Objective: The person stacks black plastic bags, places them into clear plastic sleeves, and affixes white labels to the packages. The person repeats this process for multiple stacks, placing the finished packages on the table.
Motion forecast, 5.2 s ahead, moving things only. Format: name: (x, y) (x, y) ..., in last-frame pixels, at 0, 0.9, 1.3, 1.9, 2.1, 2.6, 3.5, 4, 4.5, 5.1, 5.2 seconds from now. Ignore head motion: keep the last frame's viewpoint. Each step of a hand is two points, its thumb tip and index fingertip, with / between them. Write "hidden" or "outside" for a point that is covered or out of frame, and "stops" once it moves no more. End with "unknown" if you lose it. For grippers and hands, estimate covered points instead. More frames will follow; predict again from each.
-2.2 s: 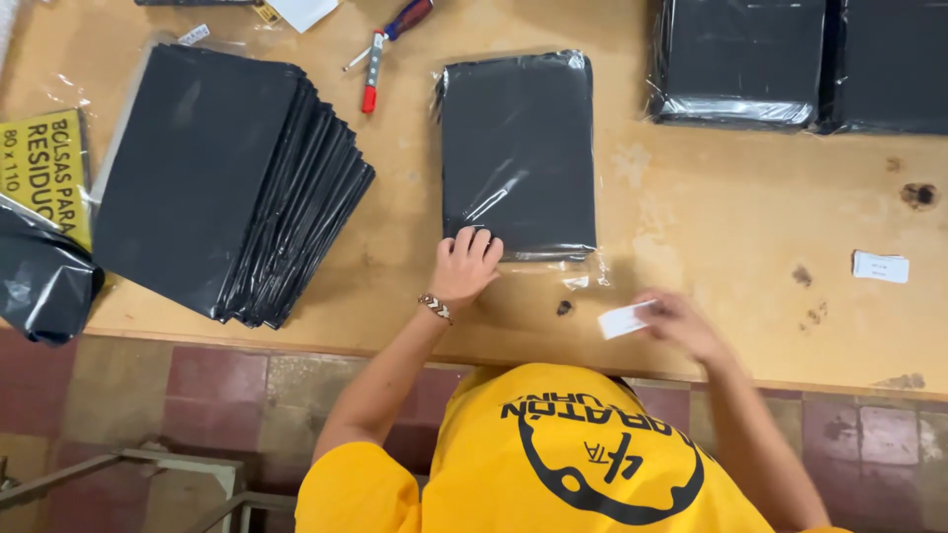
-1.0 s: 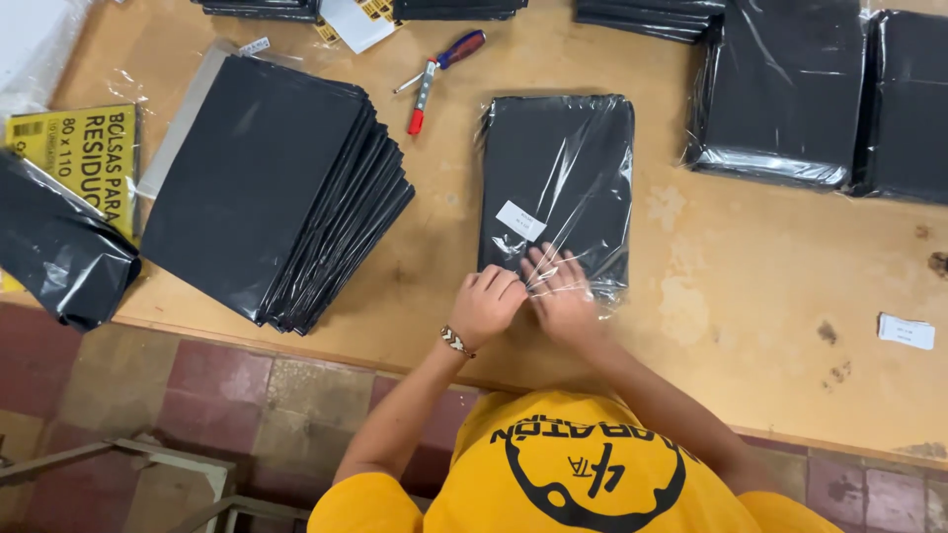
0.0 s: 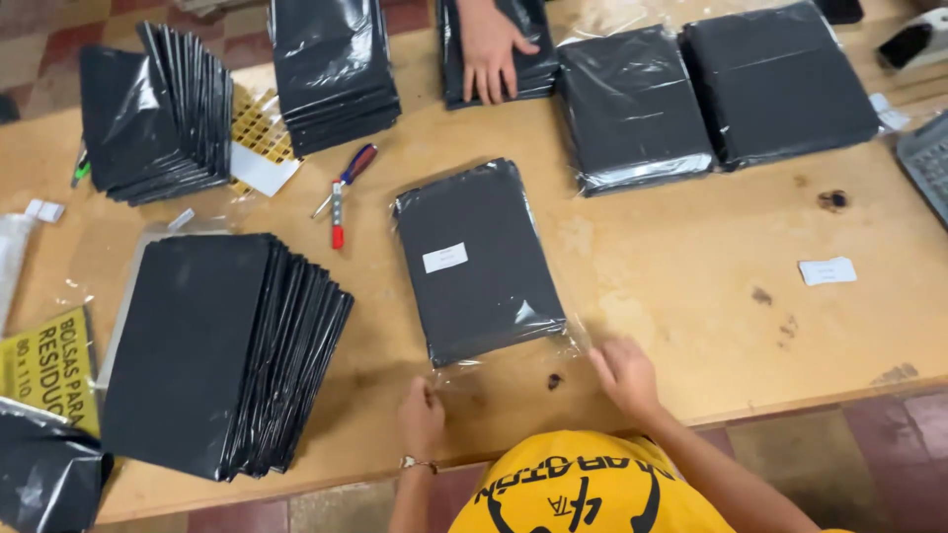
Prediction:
white paper label: (444, 258) (478, 352) (489, 347) (581, 340) (659, 304) (677, 266) (640, 307) (692, 300) (760, 284) (939, 50) (941, 5)
black bag package in clear sleeve: (478, 264) (509, 350) (526, 358) (617, 371) (680, 348) (673, 302) (616, 350) (650, 336) (698, 293) (870, 74) (876, 32)
left hand: (426, 393)/(429, 391) (478, 420)/(455, 404) (494, 422)/(485, 409) (541, 415)/(531, 402) (585, 381)/(572, 372) (544, 328)/(518, 312) (589, 413)/(586, 416) (573, 378)/(579, 382) (615, 322)/(587, 312) (743, 100)/(697, 95) (761, 50)/(717, 55)
right hand: (590, 347)/(600, 360) (555, 372)/(557, 345) (579, 350)/(570, 355) (648, 371)/(636, 381) (702, 361)/(686, 359) (726, 286)/(728, 278) (635, 270)/(619, 252) (660, 315)/(642, 306) (722, 321)/(718, 300) (844, 110)/(849, 96) (859, 57)/(855, 59)

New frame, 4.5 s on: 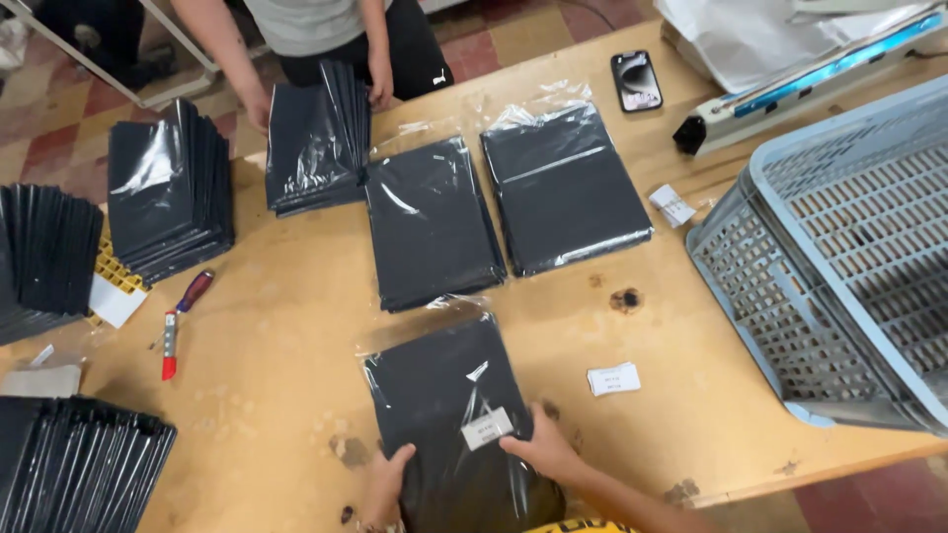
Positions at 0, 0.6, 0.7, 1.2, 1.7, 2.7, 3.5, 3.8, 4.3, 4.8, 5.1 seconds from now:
white paper label: (486, 428) (560, 226) (570, 178) (584, 153) (585, 156) hidden hidden hidden hidden hidden hidden
black bag package in clear sleeve: (456, 426) (528, 231) (537, 187) (557, 159) (549, 168) (517, 218) hidden hidden hidden hidden hidden
large fanned stack of black bags: (74, 471) (74, 471) (74, 471) (74, 471) (74, 471) (74, 471) (119, 466) (117, 451) (27, 510) stops
left hand: (410, 446)/(396, 431) (475, 234)/(451, 224) (490, 184)/(470, 182) (517, 162)/(499, 174) (525, 177)/(485, 172) (373, 473)/(366, 463) outside outside outside outside outside
right hand: (504, 443)/(516, 413) (564, 241)/(590, 216) (573, 188)/(593, 178) (591, 159)/(609, 165) (601, 163)/(626, 165) (424, 421)/(427, 413) outside outside outside (35, 515)/(110, 498) (223, 442)/(232, 412)

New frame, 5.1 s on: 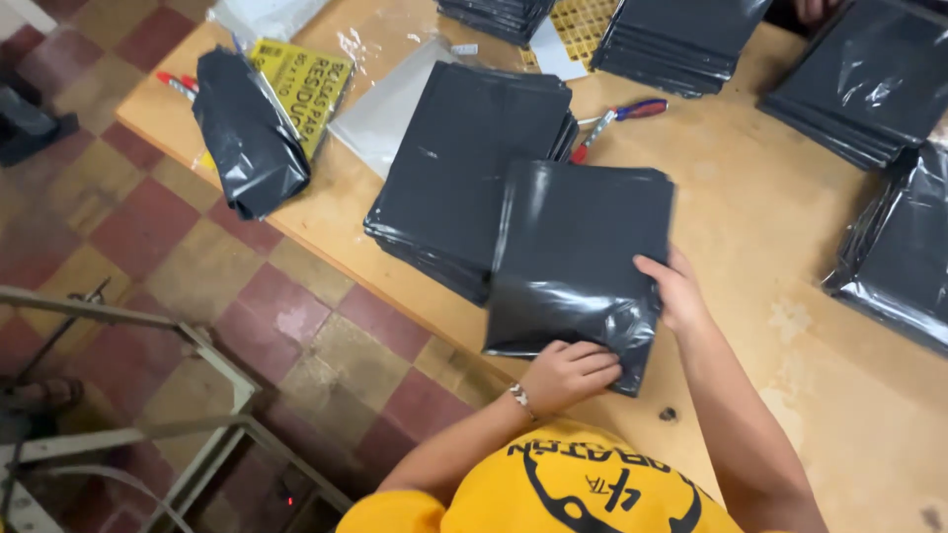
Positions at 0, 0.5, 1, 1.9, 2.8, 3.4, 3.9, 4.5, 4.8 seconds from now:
batch of folded black bags: (578, 269) (631, 306) (643, 298) hidden hidden hidden hidden hidden hidden
batch of folded black bags: hidden hidden hidden (639, 275) (646, 291) (652, 295) (660, 289) stops
left hand: (614, 386)/(622, 369) (491, 258)/(489, 246) (511, 258)/(502, 235) (560, 340)/(569, 336) (548, 356)/(551, 337) (494, 301)/(497, 298) (477, 255)/(473, 254) (467, 246)/(467, 233) (518, 309)/(521, 295)
right hand: (633, 253)/(642, 234) (663, 279)/(676, 272) (518, 236)/(511, 254) (673, 279)/(683, 268) (686, 296)/(695, 286) (698, 294)/(726, 281) (488, 284)/(503, 267) (485, 260)/(497, 278) (539, 189)/(527, 204)

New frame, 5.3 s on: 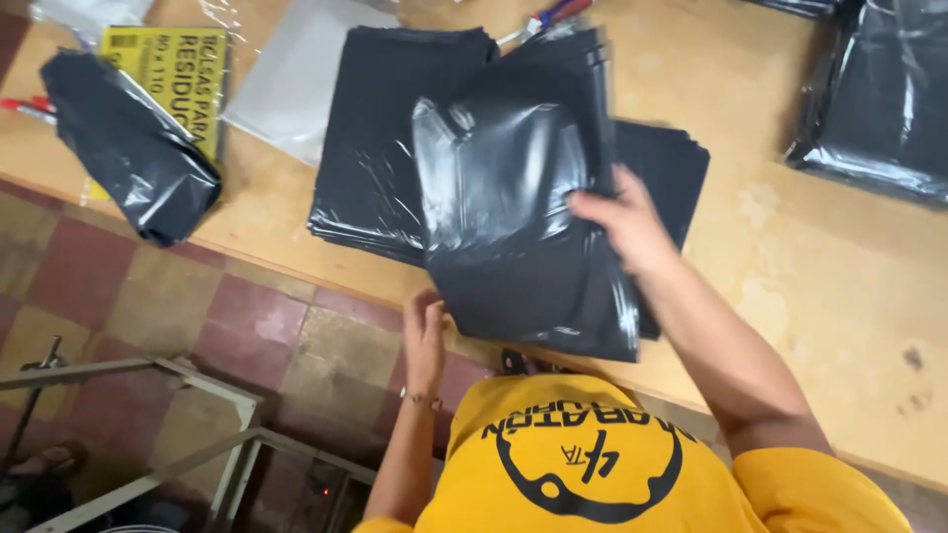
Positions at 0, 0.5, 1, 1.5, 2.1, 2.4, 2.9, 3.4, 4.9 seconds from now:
batch of folded black bags: (526, 207) (623, 206) (621, 207) (609, 208) (609, 215) (612, 208) (614, 202) (614, 198) (622, 188)
left hand: (432, 301)/(427, 288) (538, 254)/(519, 250) (529, 270)/(516, 277) (522, 278)/(513, 280) (520, 283)/(505, 285) (522, 279)/(507, 276) (520, 281)/(512, 289) (507, 285)/(509, 290) (310, 175)/(313, 172)
right hand: (567, 200)/(579, 176) (669, 194)/(678, 194) (683, 193)/(703, 215) (686, 192)/(701, 212) (648, 302)/(661, 311) (606, 328)/(618, 306) (609, 317)/(609, 297) (609, 311)/(605, 292) (570, 305)/(570, 255)

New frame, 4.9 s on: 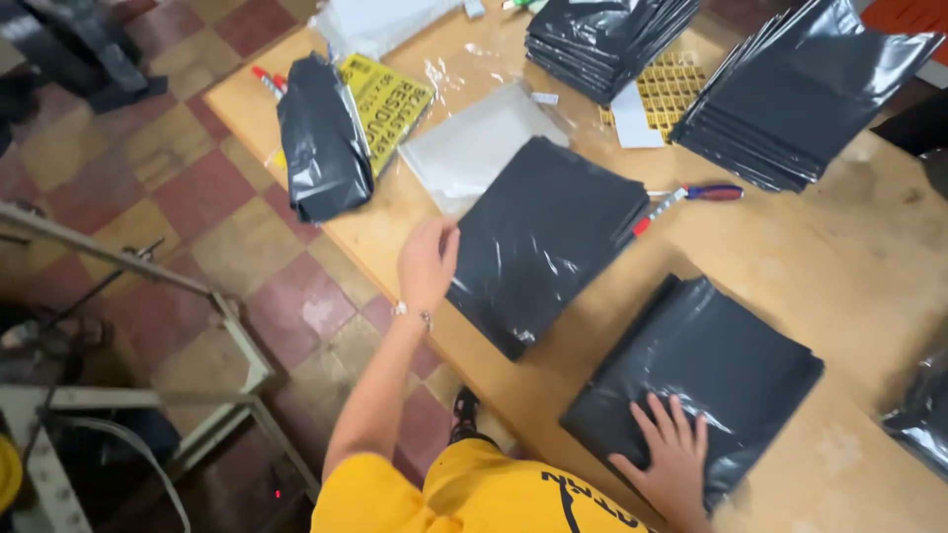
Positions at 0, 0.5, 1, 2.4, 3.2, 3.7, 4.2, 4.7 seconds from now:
clear plastic sleeve: hidden (481, 143) (481, 144) (482, 141) (475, 141) (475, 141) (480, 144) (459, 109)
left hand: (455, 236)/(459, 234) (470, 197)/(467, 193) (470, 193)/(468, 200) (457, 196)/(458, 193) (440, 205)/(441, 201) (446, 219)/(443, 209) (448, 208)/(447, 210) (436, 145)/(409, 117)
right hand: (613, 453)/(634, 406) (581, 337)/(590, 329) (497, 241)/(499, 238) (465, 196)/(469, 192) (457, 207)/(462, 209) (455, 197)/(463, 202) (455, 197)/(462, 197) (442, 100)/(444, 96)

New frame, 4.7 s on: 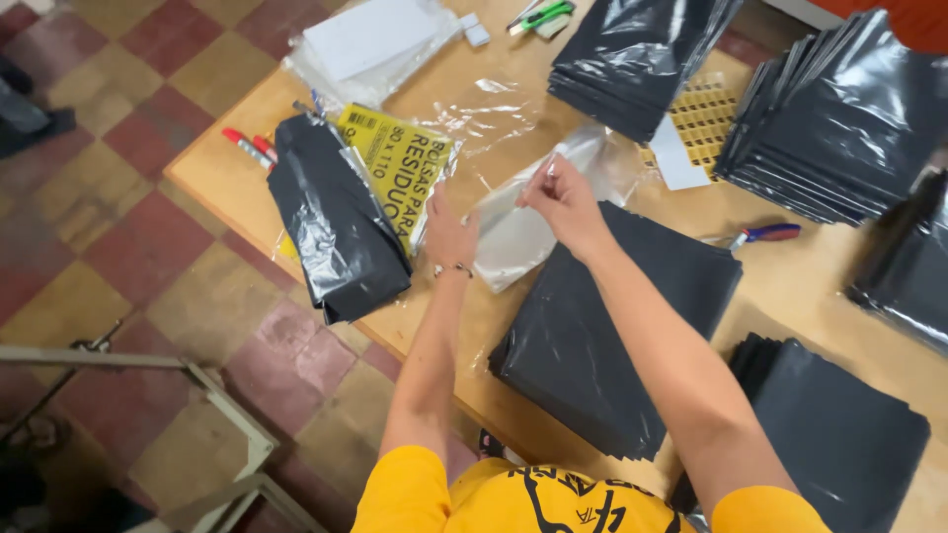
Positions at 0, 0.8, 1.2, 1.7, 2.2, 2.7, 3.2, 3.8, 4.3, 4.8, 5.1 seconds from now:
clear plastic sleeve: (541, 200) (750, 419) outside outside outside outside (872, 511) outside outside outside outside
left hand: (478, 214)/(444, 187) (769, 372)/(786, 382) outside outside outside outside outside outside outside/(829, 527) (846, 459)/(853, 466) outside
right hand: (523, 196)/(529, 192) outside outside outside outside outside outside outside outside outside outside

